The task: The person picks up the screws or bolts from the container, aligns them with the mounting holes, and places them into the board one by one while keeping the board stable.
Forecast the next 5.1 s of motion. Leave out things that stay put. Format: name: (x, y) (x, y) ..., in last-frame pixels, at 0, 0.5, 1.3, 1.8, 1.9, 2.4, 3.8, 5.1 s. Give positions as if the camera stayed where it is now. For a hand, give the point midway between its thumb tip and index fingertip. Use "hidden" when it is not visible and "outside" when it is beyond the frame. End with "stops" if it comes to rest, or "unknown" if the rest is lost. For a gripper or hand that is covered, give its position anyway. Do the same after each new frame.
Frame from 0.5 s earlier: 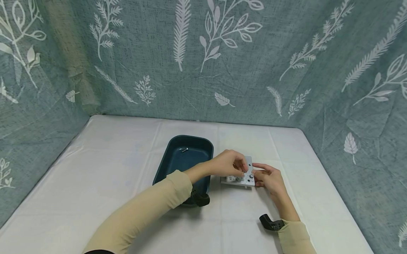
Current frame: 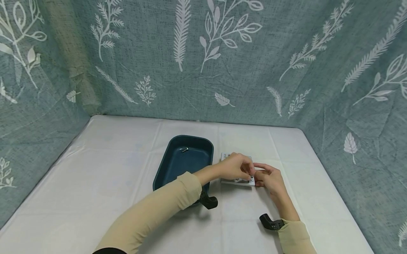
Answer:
small silver bolt: (185, 150) (185, 150) (185, 150) (185, 150) (185, 150) hidden (199, 164) (226, 169)
left hand: (242, 175) (243, 175) (241, 178) (239, 167) (231, 157) (185, 146) (192, 163) (219, 166)

